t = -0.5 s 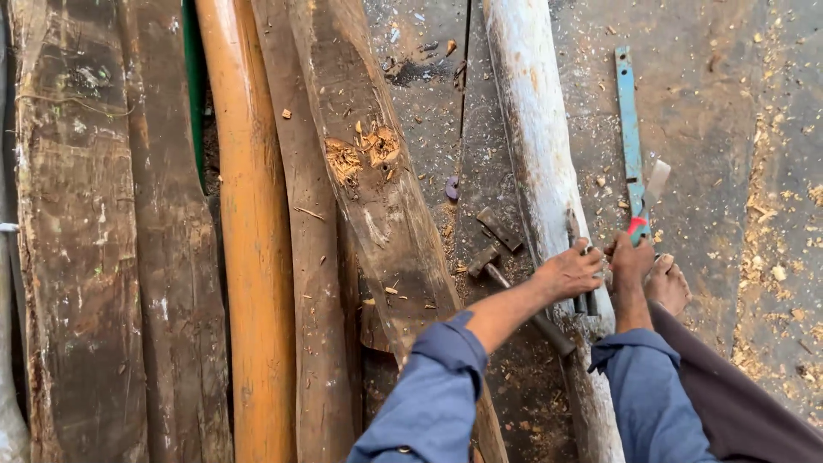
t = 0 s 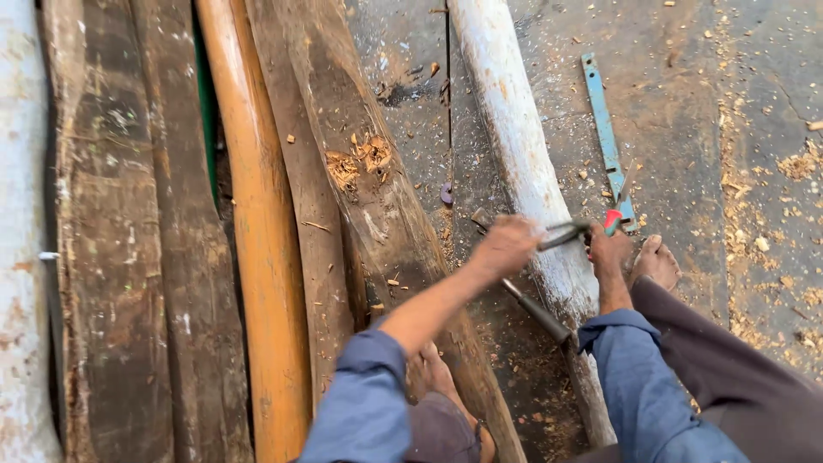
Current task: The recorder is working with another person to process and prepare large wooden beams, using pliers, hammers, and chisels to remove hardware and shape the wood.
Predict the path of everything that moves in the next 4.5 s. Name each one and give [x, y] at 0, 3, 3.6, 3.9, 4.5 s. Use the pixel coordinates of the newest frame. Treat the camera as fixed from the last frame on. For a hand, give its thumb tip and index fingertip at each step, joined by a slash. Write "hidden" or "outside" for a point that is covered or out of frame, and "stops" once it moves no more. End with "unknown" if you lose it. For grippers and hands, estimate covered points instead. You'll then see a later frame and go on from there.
dark metal pliers: [563, 233] [593, 143] stops
scraper with red and green handle: [613, 219] [632, 123] [518, 158] [424, 199] [387, 229]
left hand: [531, 245]/[543, 234] [461, 267]/[443, 244] [459, 277]/[440, 252] [438, 284]/[421, 267] [441, 276]/[430, 243]
right hand: [593, 222]/[596, 235] [620, 86]/[621, 106] [530, 184]/[543, 168] [441, 231]/[452, 204] [416, 273]/[422, 244]

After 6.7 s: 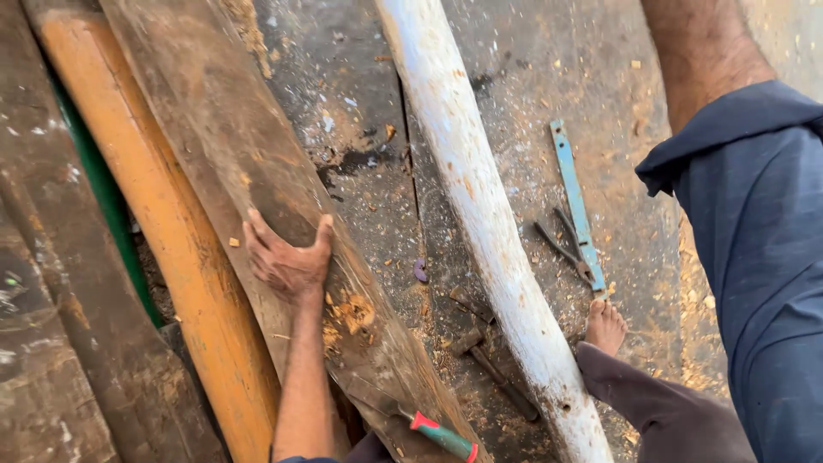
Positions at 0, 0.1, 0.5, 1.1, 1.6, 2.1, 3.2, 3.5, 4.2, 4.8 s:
small orange and white packet: hidden hidden hidden [665, 201] [704, 315] [633, 346] [493, 427] [482, 430] [455, 446] [463, 435]
left hand: [326, 221]/[246, 216] [327, 226]/[252, 221] [324, 229]/[251, 223] [317, 228]/[236, 221] [317, 303]/[284, 275] [306, 408]/[296, 379] [479, 459]/[483, 435] [467, 447]/[463, 431] outside/[464, 421] outside/[464, 420]

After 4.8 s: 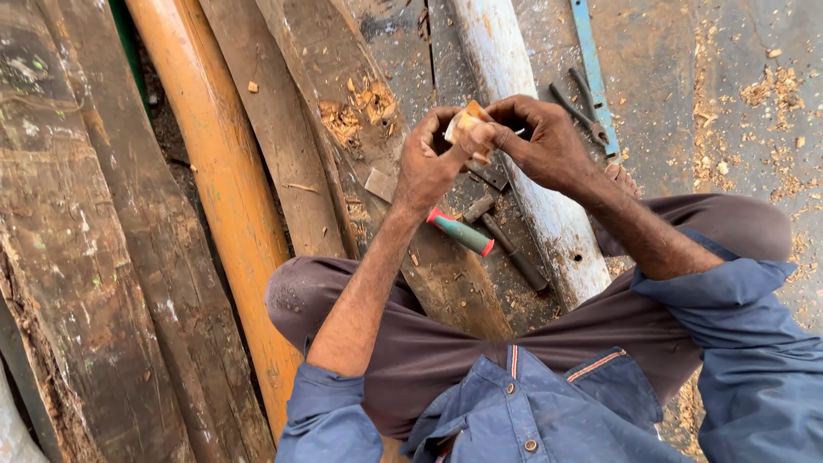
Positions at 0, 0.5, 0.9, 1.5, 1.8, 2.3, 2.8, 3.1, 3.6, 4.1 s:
small orange and white packet: [469, 127] [467, 137] [471, 139] [468, 133] [461, 133] [468, 130] [458, 110] [515, 98] [449, 108] [406, 102]
left hand: [475, 132]/[470, 122] [470, 128]/[463, 125] [472, 132]/[465, 134] [465, 134]/[460, 144] [450, 131]/[443, 140] [455, 124]/[458, 132] [411, 109]/[415, 116] [263, 89]/[301, 76] [444, 104]/[458, 108] [401, 91]/[405, 93]
right hand: [486, 134]/[488, 122] [478, 150]/[477, 122] [476, 142]/[480, 128] [474, 137]/[476, 121] [479, 134]/[472, 133] [485, 128]/[468, 130] [478, 119]/[477, 120] [545, 81]/[539, 79] [470, 113]/[469, 108] [533, 55]/[531, 59]

